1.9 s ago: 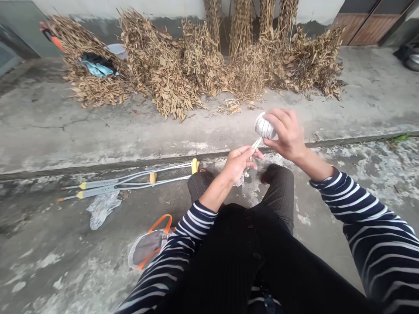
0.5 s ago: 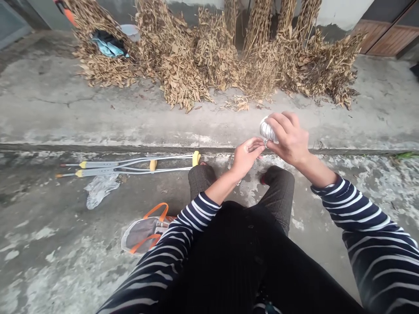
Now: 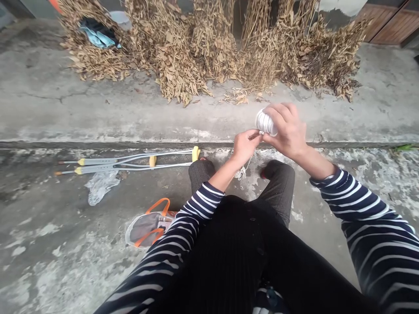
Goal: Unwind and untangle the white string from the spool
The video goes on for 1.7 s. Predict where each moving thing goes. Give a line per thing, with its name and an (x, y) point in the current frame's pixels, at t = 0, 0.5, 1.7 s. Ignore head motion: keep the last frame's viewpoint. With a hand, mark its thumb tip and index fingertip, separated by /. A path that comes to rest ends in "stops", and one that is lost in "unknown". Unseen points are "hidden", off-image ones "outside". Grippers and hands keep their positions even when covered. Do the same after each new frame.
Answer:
spool wound with white string: (266, 121) (270, 123) (260, 148)
loose tangled white string: (245, 167) (247, 163) (244, 150)
left hand: (267, 136)/(264, 138) (260, 143)/(255, 150) (252, 115)/(257, 116)
right hand: (261, 133)/(260, 110) (265, 132)/(262, 112) (259, 155)/(254, 143)

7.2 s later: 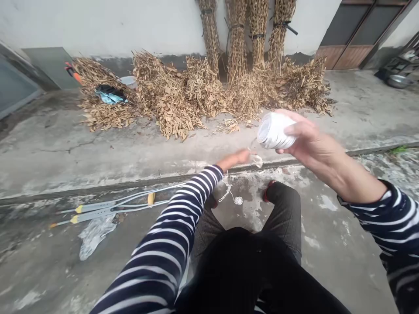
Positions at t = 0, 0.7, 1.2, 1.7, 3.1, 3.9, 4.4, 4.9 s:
spool wound with white string: (276, 131) (256, 153) (270, 158) (287, 146) (262, 182) (268, 175) (276, 174) (280, 157)
right hand: (281, 132)/(273, 115) (257, 153)/(249, 141) (278, 161)/(262, 145) (298, 148)/(275, 130) (266, 193)/(254, 172) (274, 177)/(263, 164) (282, 176)/(273, 163) (285, 161)/(277, 150)

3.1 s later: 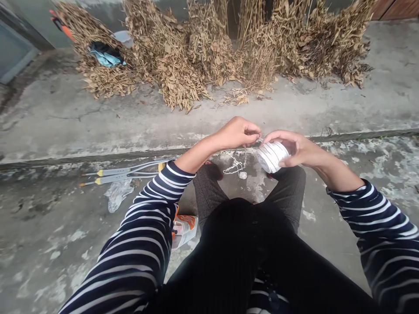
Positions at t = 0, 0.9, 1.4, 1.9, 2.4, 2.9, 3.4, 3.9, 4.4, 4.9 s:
spool wound with white string: (272, 156) (279, 149) (289, 148) (297, 128) (289, 130) (288, 143) (294, 144) (291, 140) (283, 162) (281, 164)
left hand: (256, 139)/(256, 145) (258, 149)/(259, 152) (229, 152)/(226, 156) (263, 137)/(265, 136) (265, 147)/(263, 147) (270, 141)/(273, 134) (273, 140)/(274, 141) (269, 143)/(275, 142) (272, 156)/(275, 152) (268, 145)/(264, 147)
right hand: (276, 167)/(265, 144) (286, 151)/(275, 137) (296, 151)/(287, 136) (304, 133)/(294, 120) (291, 128)/(290, 121) (295, 144)/(284, 133) (303, 142)/(285, 129) (299, 143)/(289, 129) (284, 176)/(280, 153) (281, 179)/(274, 152)

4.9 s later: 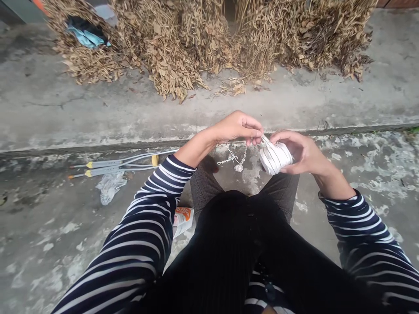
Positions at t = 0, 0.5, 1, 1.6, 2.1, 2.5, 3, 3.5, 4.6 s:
spool wound with white string: (276, 157) (280, 155) (288, 156) (301, 136) (306, 131) (293, 131) (279, 129) (282, 124) (297, 103)
loose tangled white string: (236, 158) (236, 156) (236, 157) (240, 161) (246, 157) (245, 163) (269, 155) (263, 163) (273, 134)
left hand: (264, 137)/(260, 140) (254, 134)/(260, 138) (258, 135)/(253, 140) (269, 157)/(265, 159) (263, 136)/(254, 145) (281, 158)/(270, 162) (283, 150)/(274, 157) (272, 155)/(271, 149) (284, 113)/(286, 116)
right hand: (277, 172)/(270, 145) (281, 170)/(274, 145) (289, 172)/(281, 147) (307, 144)/(298, 124) (316, 138)/(297, 120) (298, 136)/(288, 118) (272, 138)/(277, 119) (275, 134)/(282, 116) (296, 106)/(298, 92)

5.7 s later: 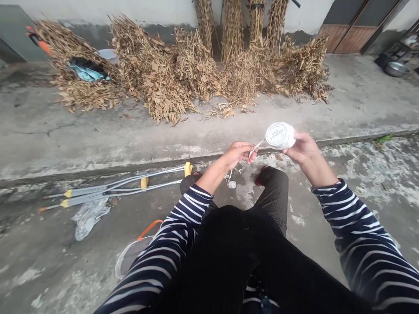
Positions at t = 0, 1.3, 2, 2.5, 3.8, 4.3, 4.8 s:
spool wound with white string: (280, 136) (277, 130) (270, 137) (262, 140) (305, 128) (311, 86) (319, 86)
loose tangled white string: (233, 173) (259, 156) (259, 162) (255, 163) (215, 155) (241, 153) (275, 149)
left hand: (256, 149)/(256, 153) (266, 153)/(262, 155) (267, 155)/(264, 161) (260, 152)/(259, 158) (205, 123)/(205, 123) unknown
right hand: (287, 135)/(277, 128) (280, 133)/(278, 123) (264, 144)/(269, 128) (259, 151)/(258, 135) (302, 143)/(294, 124) (298, 106)/(294, 78) (309, 106)/(302, 80)

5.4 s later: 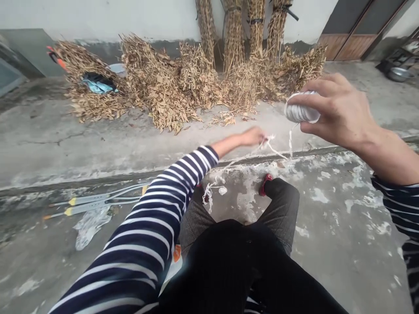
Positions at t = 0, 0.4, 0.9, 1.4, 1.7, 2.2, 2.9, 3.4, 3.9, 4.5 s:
spool wound with white string: (303, 108) (275, 123) (271, 127) (269, 129) (263, 140) (261, 144) (255, 151) (255, 151) (255, 150) (254, 158)
loose tangled white string: (259, 150) (234, 180) (235, 179) (233, 187) (221, 186) (220, 195) (220, 192) (227, 197) (222, 194) (222, 190)
left hand: (261, 139)/(263, 138) (243, 168)/(246, 161) (247, 154)/(247, 154) (258, 173)/(254, 180) (241, 160)/(239, 170) (240, 161)/(245, 157) (241, 162)/(239, 168) (244, 167)/(245, 176) (245, 174)/(246, 176) (247, 149)/(244, 158)
right hand: (297, 124)/(287, 103) (271, 135)/(262, 119) (271, 137)/(259, 122) (264, 142)/(257, 124) (263, 149)/(256, 134) (260, 152)/(253, 137) (252, 160)/(247, 144) (250, 160)/(247, 145) (253, 158)/(248, 144) (249, 166)/(245, 150)

